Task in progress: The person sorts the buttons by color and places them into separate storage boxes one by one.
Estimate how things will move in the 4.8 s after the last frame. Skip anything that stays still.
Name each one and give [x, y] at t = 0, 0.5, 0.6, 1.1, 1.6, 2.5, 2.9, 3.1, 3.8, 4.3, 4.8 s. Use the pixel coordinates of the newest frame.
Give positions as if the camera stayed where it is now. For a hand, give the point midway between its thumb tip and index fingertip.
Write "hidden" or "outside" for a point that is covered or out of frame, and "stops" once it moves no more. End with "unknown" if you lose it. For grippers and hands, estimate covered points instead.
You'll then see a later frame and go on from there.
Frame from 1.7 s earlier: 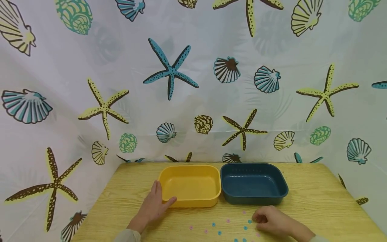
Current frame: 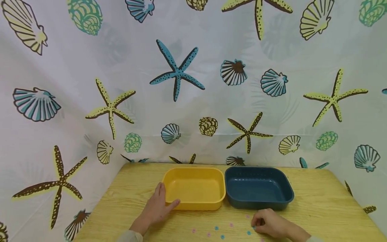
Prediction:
small blue button: [254, 227] [254, 225] [254, 223] [249, 214] [246, 207] [227, 192] [224, 188] [220, 188] [218, 184] [217, 180] [217, 178]
right hand: [236, 217] [239, 215] [238, 213] [233, 204] [231, 198] [214, 184] [210, 181] [207, 181] [205, 177] [204, 174] [203, 171]

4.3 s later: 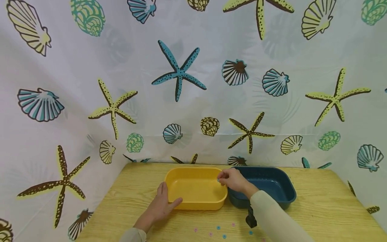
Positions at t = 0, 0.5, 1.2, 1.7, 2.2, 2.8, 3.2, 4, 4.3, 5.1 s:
right hand: [206, 173] [205, 171] [207, 171] [215, 181] [224, 192] [232, 206] [233, 217] [233, 220] stops

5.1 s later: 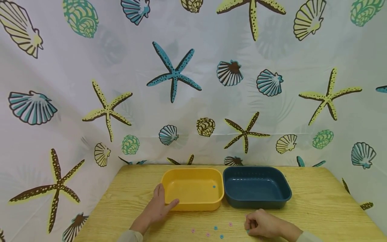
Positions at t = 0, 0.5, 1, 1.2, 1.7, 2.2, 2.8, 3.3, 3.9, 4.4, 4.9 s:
small blue button: [248, 231] [249, 228] [247, 223] [245, 220] [240, 211] [234, 199] [223, 190] [219, 190] [216, 188] [214, 185] [214, 183]
right hand: [232, 220] [234, 218] [232, 212] [230, 209] [225, 202] [219, 191] [209, 183] [205, 183] [203, 180] [203, 178] [202, 177]

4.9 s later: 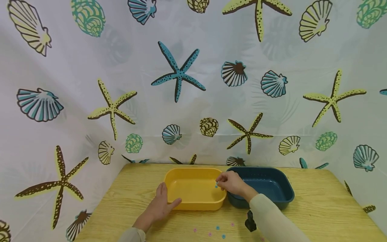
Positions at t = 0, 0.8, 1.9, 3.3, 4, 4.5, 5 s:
small blue button: [216, 183] [216, 193] stops
right hand: [204, 177] [208, 178] [229, 208] [233, 228] [231, 229] [231, 227] [233, 213]

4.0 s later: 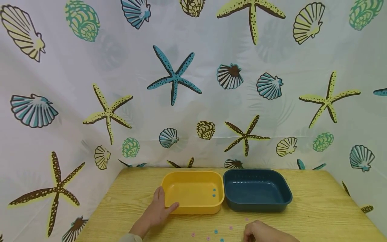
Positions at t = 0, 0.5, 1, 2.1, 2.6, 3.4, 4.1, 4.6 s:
small blue button: hidden hidden [247, 228] [233, 203] [224, 198] [216, 193] [213, 189] [212, 186]
right hand: [229, 233] [230, 231] [231, 217] [218, 195] [211, 190] [203, 186] [201, 182] [199, 179]

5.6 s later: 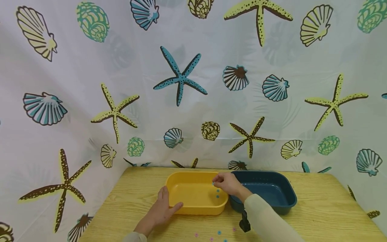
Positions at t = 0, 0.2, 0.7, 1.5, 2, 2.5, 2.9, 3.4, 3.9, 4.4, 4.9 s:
small blue button: [214, 184] [212, 196] stops
right hand: [202, 177] [202, 177] [207, 179] [217, 200] [222, 219] [225, 230] [225, 235] [225, 236] [225, 236] [225, 234] [226, 232]

